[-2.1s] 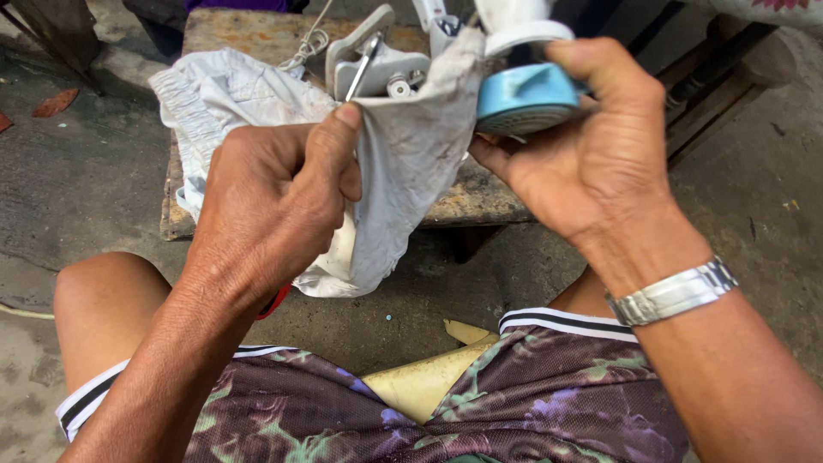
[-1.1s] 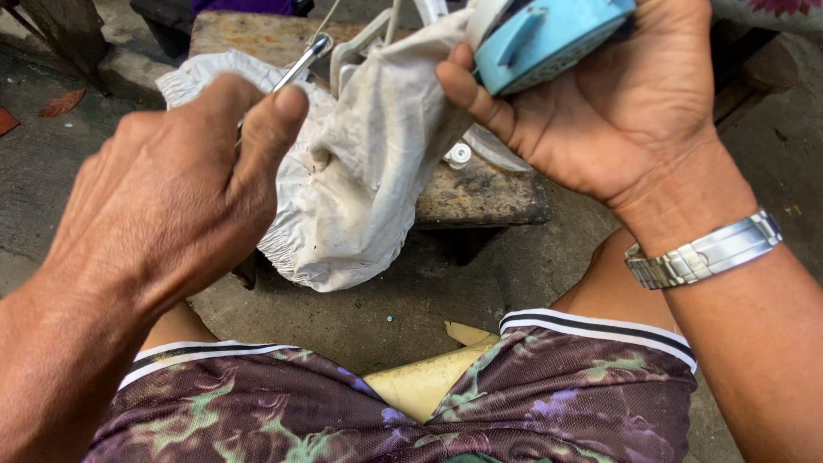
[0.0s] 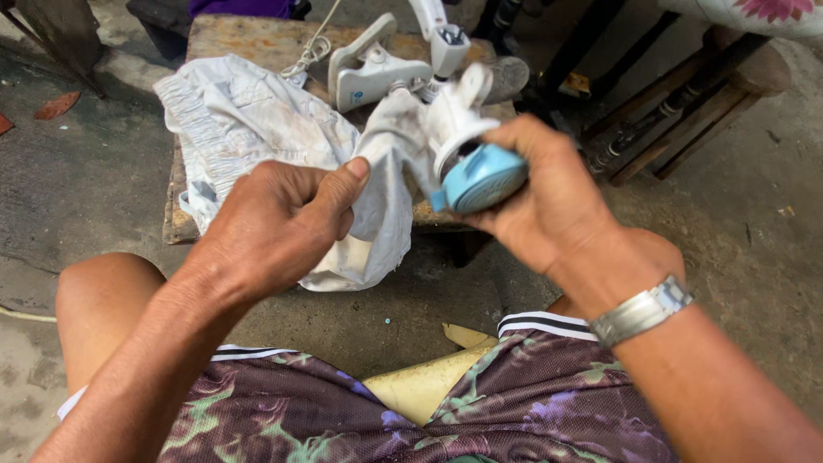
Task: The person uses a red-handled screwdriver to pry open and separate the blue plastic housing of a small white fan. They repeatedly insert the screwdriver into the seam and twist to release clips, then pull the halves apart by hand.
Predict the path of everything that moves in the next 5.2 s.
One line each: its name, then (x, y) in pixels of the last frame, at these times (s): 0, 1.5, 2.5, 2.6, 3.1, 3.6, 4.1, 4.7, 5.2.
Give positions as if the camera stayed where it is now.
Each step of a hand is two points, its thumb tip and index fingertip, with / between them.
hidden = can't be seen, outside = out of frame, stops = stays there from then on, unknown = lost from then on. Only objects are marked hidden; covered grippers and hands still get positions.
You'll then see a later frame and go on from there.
small white fan with blue motor housing: (476, 161) (514, 129) (519, 138) (517, 143) (501, 141) (476, 127) (482, 150) (503, 142) (479, 150)
red-handled screwdriver: hidden hidden (61, 274) (67, 260) (178, 317) (273, 366) (155, 314) (242, 330) (301, 341)
stained white cloth with elastic band: (309, 141) (297, 112) (430, 128) (433, 126) (415, 118) (293, 141) (300, 135) (279, 130) (286, 140)
left hand: (368, 165)/(340, 240) (447, 150)/(356, 254) (408, 175)/(340, 220) (418, 174)/(337, 220) (433, 167)/(365, 245) (432, 168)/(394, 273) (425, 192)/(376, 241) (425, 156)/(394, 244) (413, 147)/(401, 237)
right hand: (495, 127)/(466, 122) (541, 96)/(520, 90) (542, 92)/(526, 56) (541, 96)/(528, 67) (531, 111)/(522, 85) (501, 153)/(518, 112) (484, 172)/(501, 110) (589, 52)/(534, 64) (548, 91)/(476, 87)

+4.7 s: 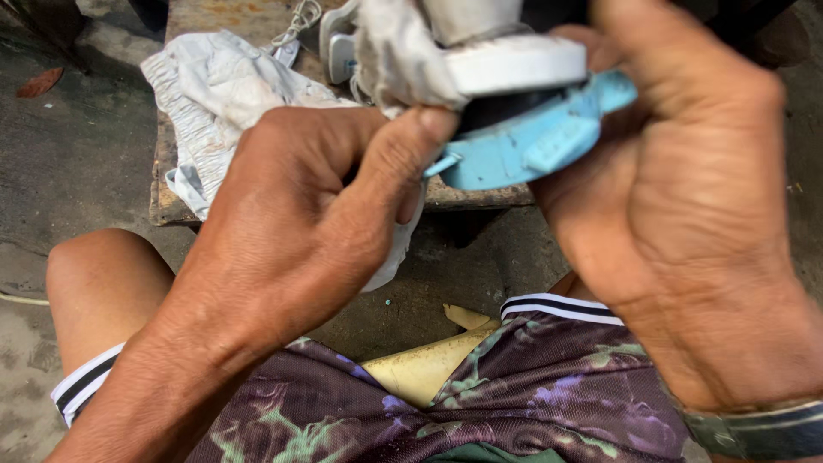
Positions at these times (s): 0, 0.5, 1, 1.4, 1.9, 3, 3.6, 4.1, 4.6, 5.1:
small white fan with blue motor housing: (517, 109) (489, 118) (490, 93) (499, 89) (494, 93) (425, 130) (438, 86) (452, 77) (460, 54) (473, 46)
red-handled screwdriver: (226, 324) (293, 334) (203, 312) (102, 289) (130, 264) (180, 219) (301, 194) (242, 187) (321, 244) (305, 244)
stained white cloth with elastic band: (257, 96) (269, 110) (250, 115) (381, 58) (383, 192) (241, 117) (320, 204) (249, 132) (265, 138) (247, 140)
left hand: (427, 127)/(393, 227) (413, 118)/(401, 219) (406, 103)/(388, 204) (423, 99)/(362, 177) (411, 52)/(357, 139) (393, 121)/(350, 154) (400, 80)/(382, 139) (417, 74)/(394, 124) (403, 50)/(411, 127) (388, 32)/(383, 129)
right hand: outside/(555, 13) (577, 41)/(485, 46) (578, 44)/(481, 26) outside/(499, 22) (552, 17)/(486, 35) (437, 88)/(424, 102) (427, 64)/(421, 67) (468, 50)/(441, 32) (485, 12)/(443, 15) outside/(464, 6)

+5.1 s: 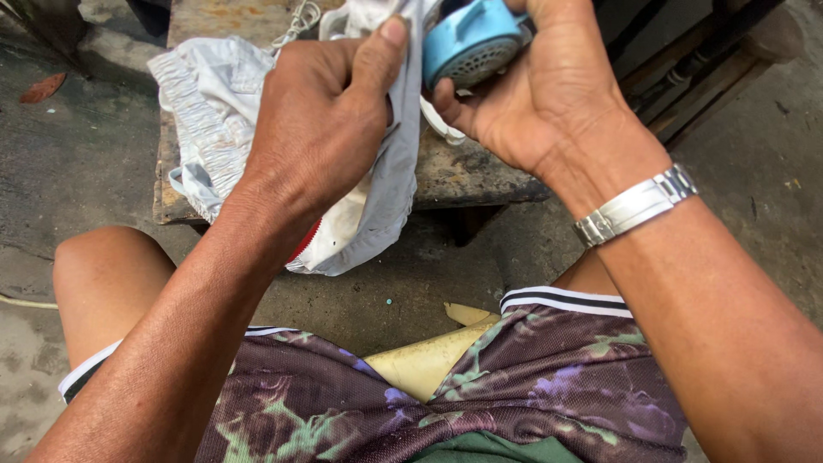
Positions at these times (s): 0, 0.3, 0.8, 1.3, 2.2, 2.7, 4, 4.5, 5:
small white fan with blue motor housing: (471, 41) (473, 53) (465, 61) (481, 48) (489, 53) (495, 26) (464, 85) (460, 51) (470, 58)
red-handled screwdriver: (309, 237) hidden hidden hidden (176, 156) (189, 208) (223, 190) (233, 203) (242, 216)
stained white cloth with elastic band: (251, 135) (249, 135) (345, 191) (353, 193) (358, 201) (354, 201) (241, 117) (246, 126) (240, 126)
left hand: (388, 27)/(383, 124) (395, 41)/(389, 116) (381, 36)/(371, 112) (395, 44)/(381, 118) (428, 51)/(380, 88) (418, 59)/(393, 110) (427, 78)/(399, 131) (420, 42)/(413, 102) (423, 70)/(399, 116)
right hand: outside/(461, 2) outside/(473, 4) outside/(457, 7) outside outside (463, 45)/outside (448, 30)/(455, 10) outside outside/(421, 9)

